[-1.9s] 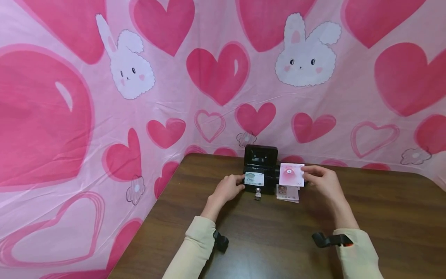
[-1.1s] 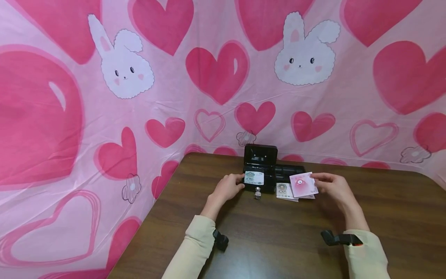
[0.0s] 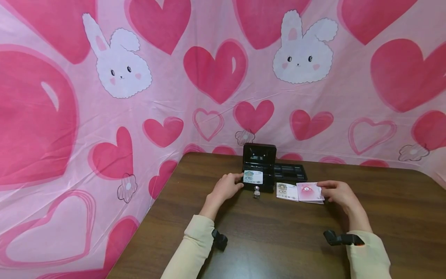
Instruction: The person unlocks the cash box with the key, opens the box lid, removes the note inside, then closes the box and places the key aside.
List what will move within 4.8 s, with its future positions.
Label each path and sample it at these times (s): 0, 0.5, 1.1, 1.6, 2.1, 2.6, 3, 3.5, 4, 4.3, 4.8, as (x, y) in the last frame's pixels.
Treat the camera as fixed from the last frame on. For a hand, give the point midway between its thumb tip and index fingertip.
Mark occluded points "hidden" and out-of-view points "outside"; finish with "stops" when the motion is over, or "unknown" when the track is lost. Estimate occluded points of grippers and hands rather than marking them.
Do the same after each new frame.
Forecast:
right hand: (322, 190) (317, 183) (303, 182) (294, 179) (284, 177) (275, 177) (269, 175) (266, 175) (262, 176) stops

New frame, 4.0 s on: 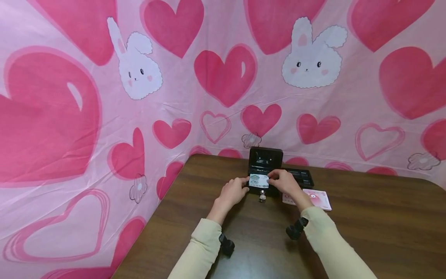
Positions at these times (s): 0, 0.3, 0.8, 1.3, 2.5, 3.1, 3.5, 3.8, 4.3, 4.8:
green 50 banknote: (259, 181) (259, 180) (257, 179) (258, 178) (269, 177) (278, 179) (282, 181) (288, 184) (292, 193) (296, 206)
right hand: (268, 179) (268, 181) (265, 180) (265, 177) (279, 174) (288, 175) (293, 177) (297, 180) (304, 188) (307, 200)

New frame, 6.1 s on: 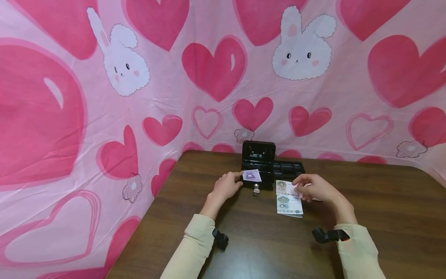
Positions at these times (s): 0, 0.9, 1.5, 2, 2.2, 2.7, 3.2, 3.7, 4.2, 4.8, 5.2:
purple play banknote: (252, 175) (252, 175) (252, 175) (252, 175) (252, 175) (251, 175) (250, 174) (252, 171) (255, 169) (263, 170) (271, 169)
right hand: (295, 189) (282, 175) (269, 169) (262, 170) (261, 172) (257, 174) (257, 173) (258, 168) (263, 167) (273, 167) (281, 165)

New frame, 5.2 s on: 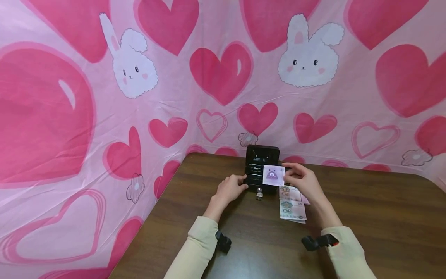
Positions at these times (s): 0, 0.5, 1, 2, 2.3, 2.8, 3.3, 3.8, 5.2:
purple play banknote: (273, 175) (281, 179) (292, 182) (312, 198) (318, 205) (320, 214) stops
right hand: (284, 172) (291, 173) (302, 177) (321, 192) (326, 198) (327, 208) (327, 204) (320, 192) (305, 179)

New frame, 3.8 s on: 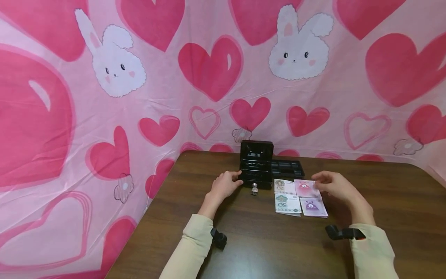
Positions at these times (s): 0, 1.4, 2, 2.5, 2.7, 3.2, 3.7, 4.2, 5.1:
black plastic coin tray: (288, 169) (288, 169) (287, 168) (292, 167) (293, 167) (286, 167) (265, 170) (255, 172) (255, 173)
right hand: (315, 185) (299, 172) (299, 174) (304, 172) (305, 174) (299, 175) (277, 174) (267, 175) (270, 168)

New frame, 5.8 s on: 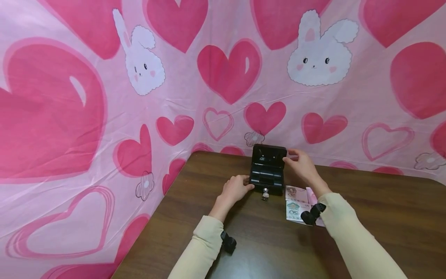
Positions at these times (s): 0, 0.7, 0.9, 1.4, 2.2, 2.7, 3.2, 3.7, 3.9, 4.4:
left hand: (253, 182) (255, 158) (258, 153) (256, 154) (255, 169) (255, 176) (255, 179) stops
right hand: (288, 154) (286, 153) (288, 154) (288, 157) (286, 171) (284, 179) (283, 182) (284, 180) (283, 177) (270, 193)

